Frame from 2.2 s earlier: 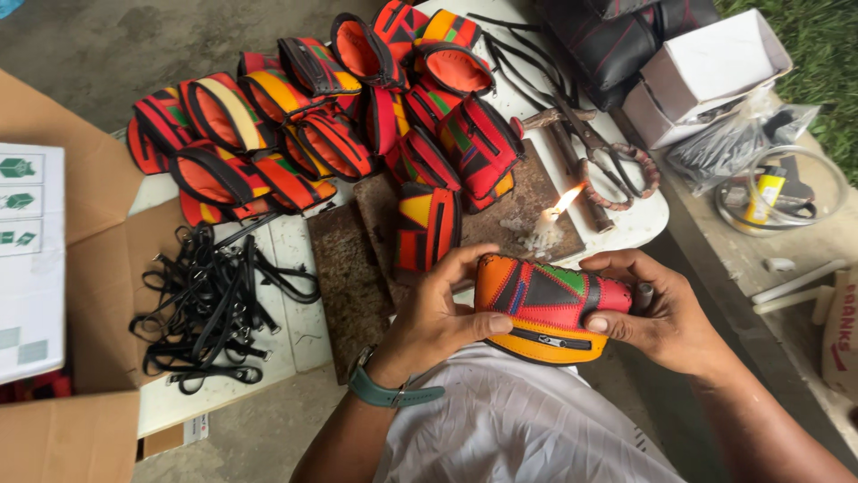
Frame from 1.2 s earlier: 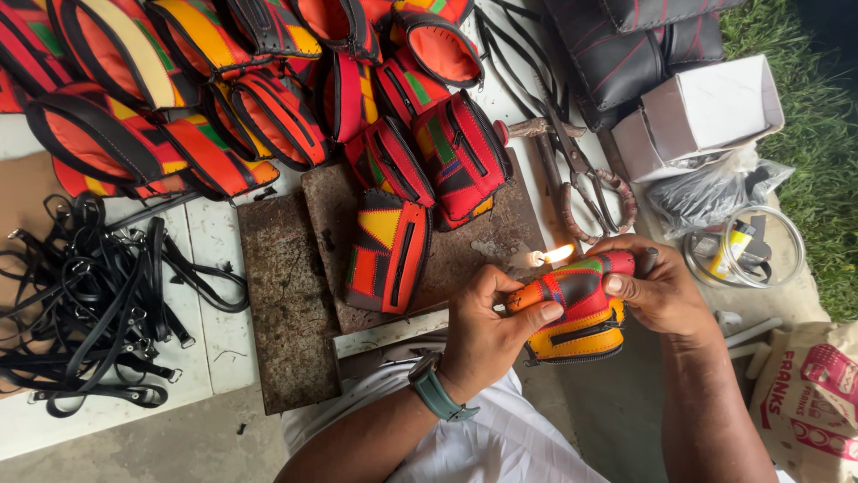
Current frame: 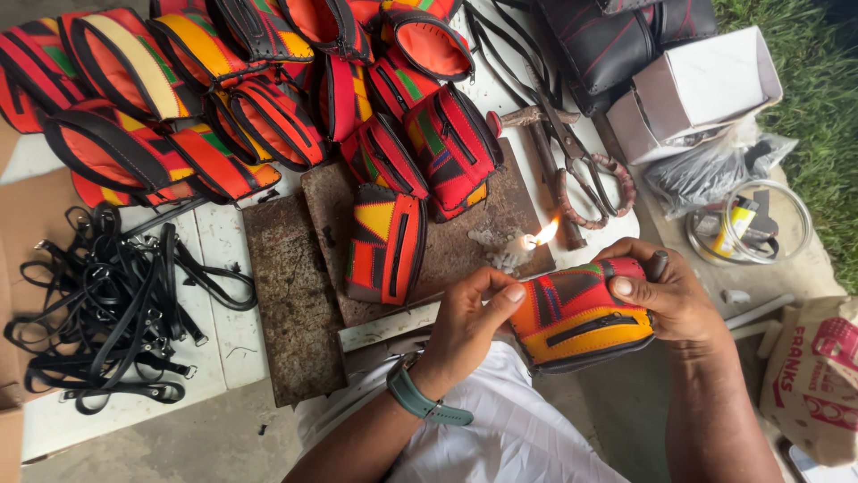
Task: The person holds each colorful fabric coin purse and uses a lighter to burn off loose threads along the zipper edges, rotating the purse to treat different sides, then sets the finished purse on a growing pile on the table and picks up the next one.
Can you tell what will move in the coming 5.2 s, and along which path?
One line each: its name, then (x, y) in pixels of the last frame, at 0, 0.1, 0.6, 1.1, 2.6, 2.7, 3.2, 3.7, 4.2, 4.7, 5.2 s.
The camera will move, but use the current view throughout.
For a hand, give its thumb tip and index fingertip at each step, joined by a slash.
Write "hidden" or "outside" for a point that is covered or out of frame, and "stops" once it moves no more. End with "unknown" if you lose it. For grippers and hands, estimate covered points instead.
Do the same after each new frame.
patchwork coin purse with yellow zipper panel: (582, 314) (577, 318) (580, 307) (595, 280) (560, 311) (559, 307) (248, 186) (183, 144) (206, 152) stops
patchwork coin purse with orange zipper panel: (385, 246) (385, 246) (385, 246) (385, 246) (385, 246) (385, 246) (385, 246) (378, 242) (386, 319) (375, 308) (357, 298)
small dark hand tool: (657, 264) (654, 272) (655, 258) (648, 229) (646, 274) (649, 280) (477, 292) (434, 262) (424, 272) (420, 245) (469, 276)
left hand: (523, 290)/(523, 293) (520, 301)/(517, 285) (535, 317)/(524, 290) (531, 270)/(538, 273) (516, 330)/(507, 300) (503, 331)/(495, 292) (184, 194)/(129, 146) (116, 94)/outside (393, 340)/(392, 267) (344, 301)/(352, 271) (358, 287)/(353, 283)
right hand: (617, 284)/(600, 265) (608, 291)/(596, 271) (616, 275)/(602, 250) (617, 237)/(601, 227) (612, 311)/(605, 271) (603, 308)/(604, 276) (432, 312)/(437, 276) (384, 278)/(396, 254) (393, 307)/(400, 293) (384, 296)/(385, 259) (353, 303)/(354, 264)

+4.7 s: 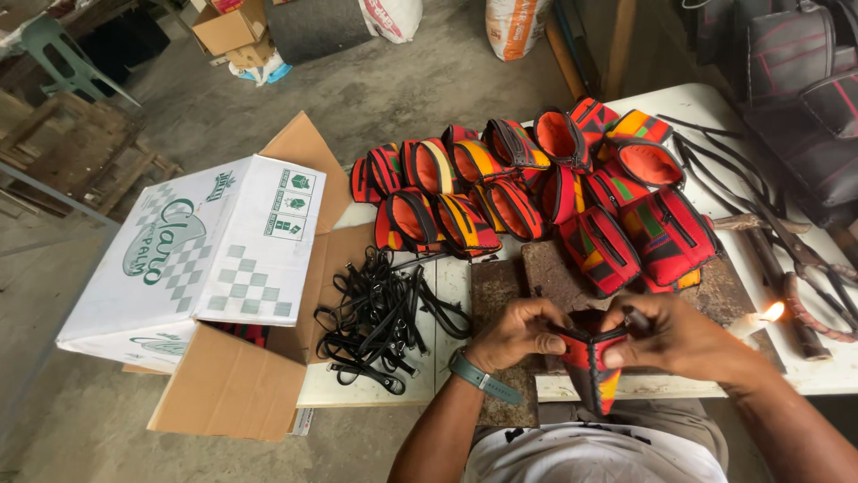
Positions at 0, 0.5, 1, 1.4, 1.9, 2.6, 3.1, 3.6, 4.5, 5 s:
patchwork coin purse with orange zipper panel: (591, 362) (576, 349) (598, 372) (708, 441) (798, 435) (793, 409) (798, 417) (812, 401) (795, 402) (806, 413)
small dark hand tool: (637, 319) (689, 357) (754, 403) (817, 449) outside outside outside outside outside outside
left hand: (566, 348)/(569, 329) (570, 345)/(566, 341) (575, 366)/(569, 344) (668, 428)/(683, 413) (754, 389)/(756, 383) (754, 363)/(754, 355) (764, 409)/(760, 403) (772, 378)/(768, 374) (760, 374)/(750, 366) (759, 371)/(758, 366)
right hand: (596, 357)/(597, 328) (575, 350)/(573, 323) (606, 341)/(626, 331) (757, 470)/(771, 444) (841, 441)/outside (840, 412)/outside (844, 427)/outside outside (839, 413)/outside (851, 415)/outside

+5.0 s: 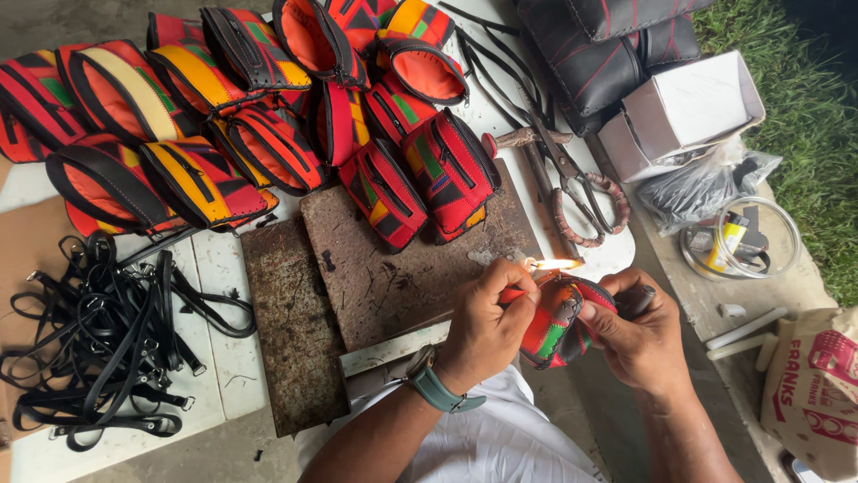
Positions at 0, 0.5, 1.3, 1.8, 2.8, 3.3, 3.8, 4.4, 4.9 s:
patchwork coin purse with orange zipper panel: (559, 319) (553, 313) (453, 378) (422, 353) (431, 321) (441, 326) (449, 328) stops
small dark hand tool: (637, 299) (632, 292) (537, 366) (482, 279) (538, 313) (544, 310) (550, 310) (543, 305) (527, 344)
left hand: (526, 294)/(525, 290) (526, 285)/(524, 282) (430, 382)/(440, 350) (398, 368)/(399, 347) (394, 314)/(379, 272) (400, 324)/(391, 280) (420, 333)/(398, 286) (390, 325)/(405, 274) (445, 371)/(447, 352)
right hand: (588, 308)/(602, 299) (584, 301)/(598, 296) (482, 397)/(496, 375) (469, 283)/(432, 268) (489, 355)/(485, 290) (507, 331)/(494, 290) (516, 326)/(501, 287) (515, 314)/(504, 288) (479, 378)/(486, 299)

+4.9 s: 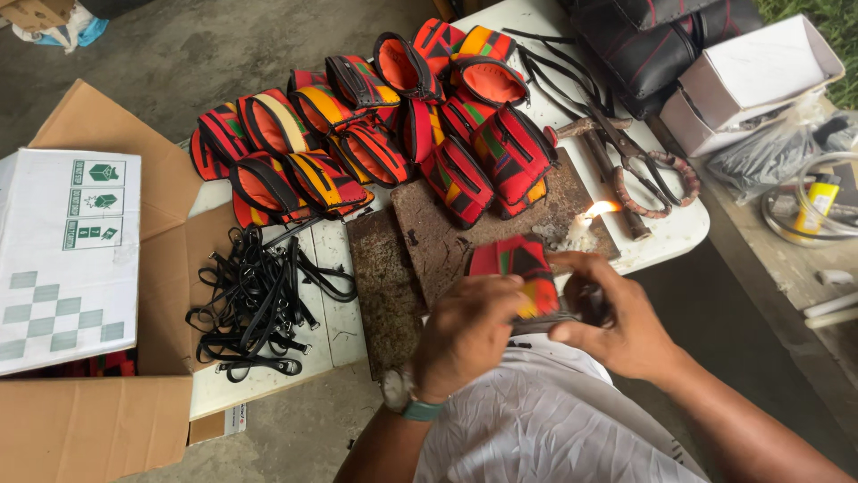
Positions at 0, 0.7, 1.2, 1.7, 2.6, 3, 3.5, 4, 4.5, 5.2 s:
patchwork coin purse with orange zipper panel: (516, 279) (526, 280) (508, 288) (530, 300) (613, 304) (633, 271) (625, 255) (624, 254) (647, 272) (636, 282)
small dark hand tool: (594, 301) (582, 292) (570, 299) (591, 311) (704, 300) (720, 245) (712, 226) (714, 224) (740, 259) (722, 262)
left hand: (515, 321)/(515, 298) (490, 301)/(454, 254) (512, 318)/(492, 290) (504, 285)/(489, 250) (576, 302)/(561, 270) (605, 272)/(589, 273) (598, 256)/(584, 257) (598, 252)/(584, 254) (612, 291)/(603, 266) (609, 290)/(600, 266)
right hand: (548, 331)/(553, 263) (550, 303)/(555, 242) (582, 314)/(550, 255) (546, 338)/(547, 283) (643, 319)/(662, 293) (655, 263)/(679, 245) (646, 245)/(668, 225) (647, 244)/(668, 224) (670, 274)/(698, 254) (664, 287)/(683, 258)

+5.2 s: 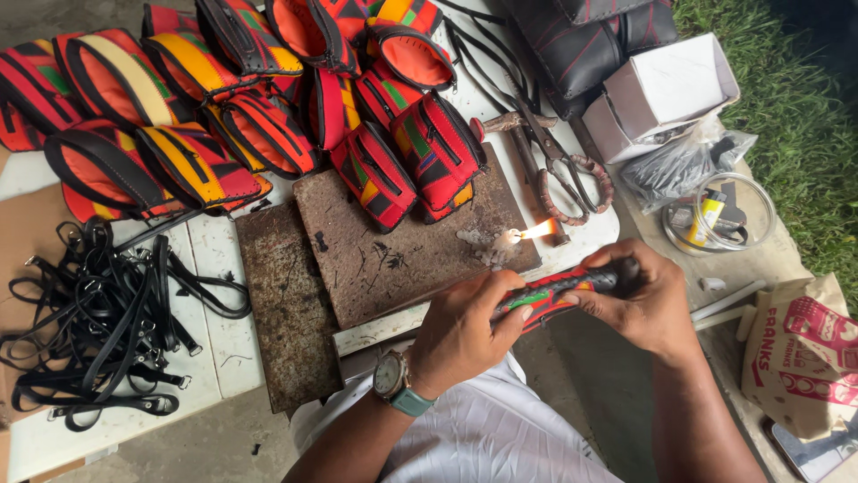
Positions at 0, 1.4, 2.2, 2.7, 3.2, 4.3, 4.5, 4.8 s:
patchwork coin purse with orange zipper panel: (552, 294) (513, 297) (499, 331) (475, 321) (472, 324) (529, 304) (527, 298) (530, 297)
small dark hand tool: (626, 272) hidden (586, 310) (608, 319) (532, 324) (577, 275) stops
left hand: (529, 307)/(522, 282) (501, 293)/(492, 284) (472, 327)/(471, 314) (430, 313)/(439, 299) (441, 339)/(434, 292) (512, 275)/(492, 259) stops
right hand: (575, 295)/(593, 267) (528, 262)/(551, 241) (529, 337)/(553, 288) (545, 350)/(558, 286) (493, 340)/(504, 322) (533, 278)/(541, 277) stops

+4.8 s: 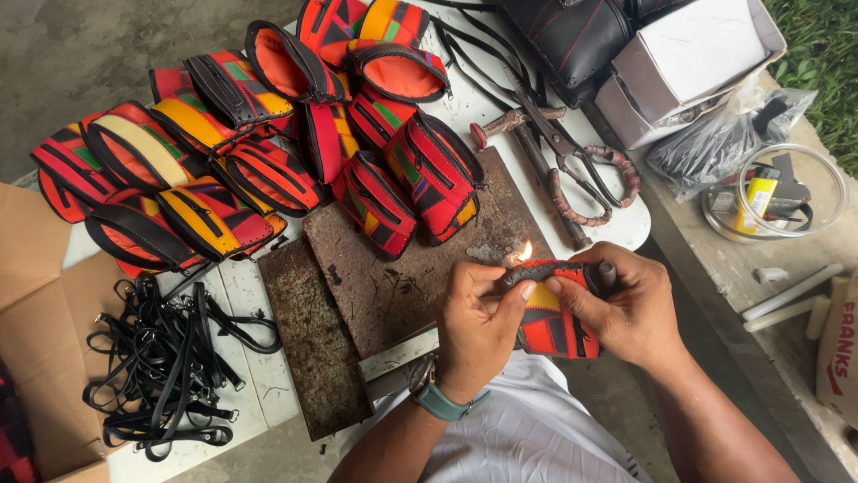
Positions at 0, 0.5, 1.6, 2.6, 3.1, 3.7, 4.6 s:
patchwork coin purse with orange zipper panel: (552, 307) (549, 309) (404, 334) (368, 302) (373, 281) (395, 273) (330, 307)
small dark hand tool: (605, 276) (608, 278) (505, 319) hidden hidden hidden hidden
left hand: (527, 288)/(504, 272) (538, 324)/(510, 315) (348, 376)/(339, 347) (357, 335)/(295, 271) (405, 329)/(293, 264) (345, 293)/(346, 251) (345, 327)/(289, 290)
right hand: (556, 286)/(569, 278) (558, 301)/(571, 282) (465, 357)/(459, 302) (439, 332)/(439, 295) (437, 311)/(435, 274) (439, 282)/(438, 265) (390, 335)/(344, 308)

